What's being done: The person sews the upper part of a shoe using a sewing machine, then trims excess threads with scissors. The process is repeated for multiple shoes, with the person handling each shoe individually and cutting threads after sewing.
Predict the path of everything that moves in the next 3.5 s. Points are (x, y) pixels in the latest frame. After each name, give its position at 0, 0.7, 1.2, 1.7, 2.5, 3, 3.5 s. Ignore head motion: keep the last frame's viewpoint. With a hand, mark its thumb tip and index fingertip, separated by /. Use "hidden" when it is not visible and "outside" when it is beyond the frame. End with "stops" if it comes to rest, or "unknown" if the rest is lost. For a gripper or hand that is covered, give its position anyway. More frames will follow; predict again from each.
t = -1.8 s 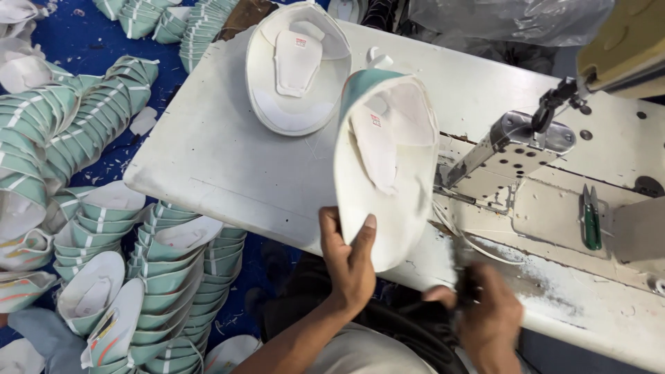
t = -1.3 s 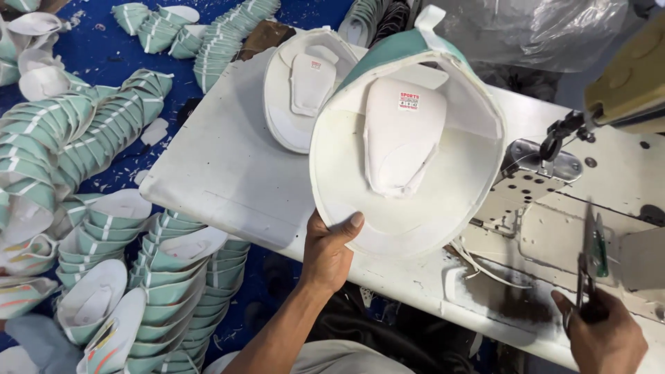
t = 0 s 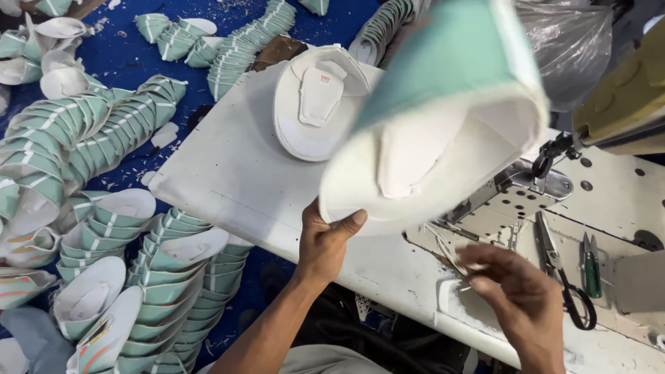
white and mint shoe upper: (436, 125) (480, 231) (480, 238) (490, 251) (561, 208) (550, 198) (550, 181)
left hand: (361, 212)/(358, 187) (332, 203)/(368, 184) (410, 243)/(412, 212) (442, 253)/(444, 227) (515, 187)/(501, 171) (520, 176)/(507, 160) (526, 167)/(517, 159)
right hand: (465, 271)/(470, 249) (508, 351)/(500, 323) (518, 312)/(512, 292) (559, 332)/(592, 276) (658, 237)/(654, 195) (651, 204)/(663, 196) (633, 191)/(645, 174)

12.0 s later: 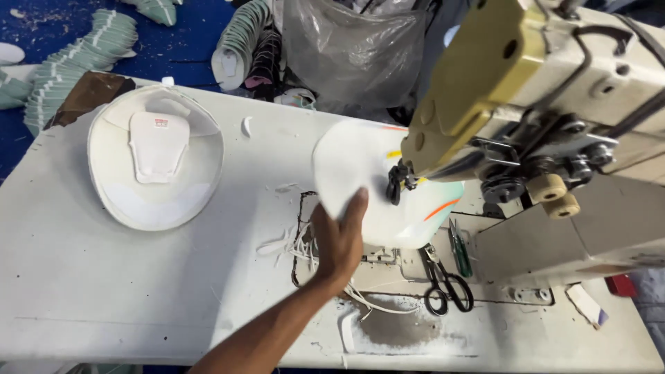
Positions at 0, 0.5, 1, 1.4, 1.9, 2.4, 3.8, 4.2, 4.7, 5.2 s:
white and mint shoe upper: (382, 185) (284, 155) (271, 240) (269, 243) (244, 238) (255, 253) (235, 261) (241, 249) stops
large black-handled scissors: (434, 266) (434, 266) (435, 266) (436, 267) (393, 355) (344, 306) (316, 306) (305, 300) stops
left hand: (360, 184)/(354, 178) (292, 180)/(290, 178) (277, 301)/(271, 275) (232, 271)/(247, 249) (237, 311)/(241, 279) (241, 325)/(248, 296) (228, 318)/(180, 291) (237, 302)/(229, 299) (234, 297)/(231, 304) (238, 299)/(235, 305)

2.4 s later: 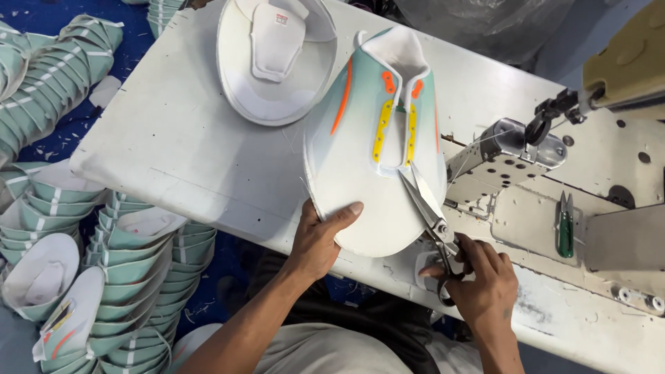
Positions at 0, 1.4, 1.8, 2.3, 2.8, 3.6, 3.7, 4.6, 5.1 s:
white and mint shoe upper: (376, 151) (352, 156) (352, 152) (352, 151) (355, 152) (371, 156) (371, 154) (363, 170) (372, 183)
large black-handled scissors: (439, 229) (416, 219) (407, 211) (405, 209) (406, 208) (462, 239) (460, 237) (467, 246) (418, 254)
left hand: (359, 207)/(362, 188) (341, 202)/(300, 171) (342, 197)/(332, 194) (341, 191)/(334, 198) (344, 193)/(338, 200) (340, 207)/(310, 165) (393, 209)/(368, 156) (316, 134)/(333, 126) (318, 174)/(297, 156)
right hand: (435, 270)/(463, 237) (408, 261)/(440, 222) (402, 255)/(434, 214) (405, 252)/(434, 212) (410, 247)/(434, 213) (434, 279)/(465, 260) (433, 275)/(461, 255) (440, 275)/(470, 256) (417, 290)/(440, 262)

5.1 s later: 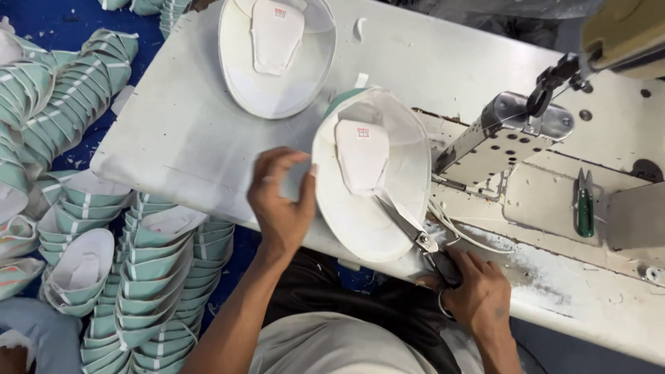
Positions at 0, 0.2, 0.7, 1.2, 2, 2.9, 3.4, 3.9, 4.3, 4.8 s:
large black-handled scissors: (425, 242) (429, 245) (451, 254) (446, 249) (432, 226) (430, 222) (466, 240) (440, 231) (442, 223) (442, 220)
left hand: (316, 166)/(295, 149) (366, 191)/(368, 176) (394, 199)/(377, 187) (386, 181)/(378, 180) (385, 178)/(379, 178) (386, 178)/(378, 178) (384, 151)/(381, 150) (334, 175)/(287, 145) (343, 195)/(309, 161) (340, 195)/(308, 160)
right hand: (426, 278)/(448, 248) (431, 283)/(452, 252) (445, 293)/(474, 265) (443, 286)/(470, 257) (443, 262)/(459, 228) (445, 263)/(458, 226) (454, 279)/(481, 248) (440, 274)/(467, 243) (445, 266)/(473, 234) (445, 265)/(472, 225)

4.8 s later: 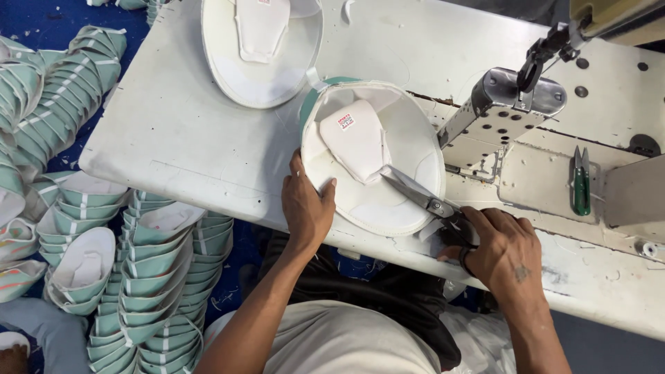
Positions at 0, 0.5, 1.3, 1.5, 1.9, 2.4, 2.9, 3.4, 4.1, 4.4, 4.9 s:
white and mint shoe upper: (372, 156) (372, 156) (370, 158) (371, 157) (373, 157) (372, 156) (358, 164) (382, 120) (375, 58) (374, 54) outside
large black-handled scissors: (437, 207) (436, 202) (440, 208) (437, 206) (440, 201) (453, 200) (477, 215) (467, 215) stops
left hand: (334, 185)/(300, 150) (334, 185)/(300, 151) (331, 184)/(300, 148) (331, 182)/(300, 145) (332, 183)/(301, 145) (332, 181)/(299, 145) (301, 149)/(290, 116) (346, 131)/(321, 108) (325, 95)/(313, 82) (327, 76)/(312, 59) (355, 32)/(341, 19)
right hand: (442, 252)/(468, 211) (447, 241)/(465, 206) (443, 255)/(469, 213) (443, 252)/(466, 210) (453, 240)/(468, 203) (452, 245)/(473, 211) (450, 250)/(481, 228) stops

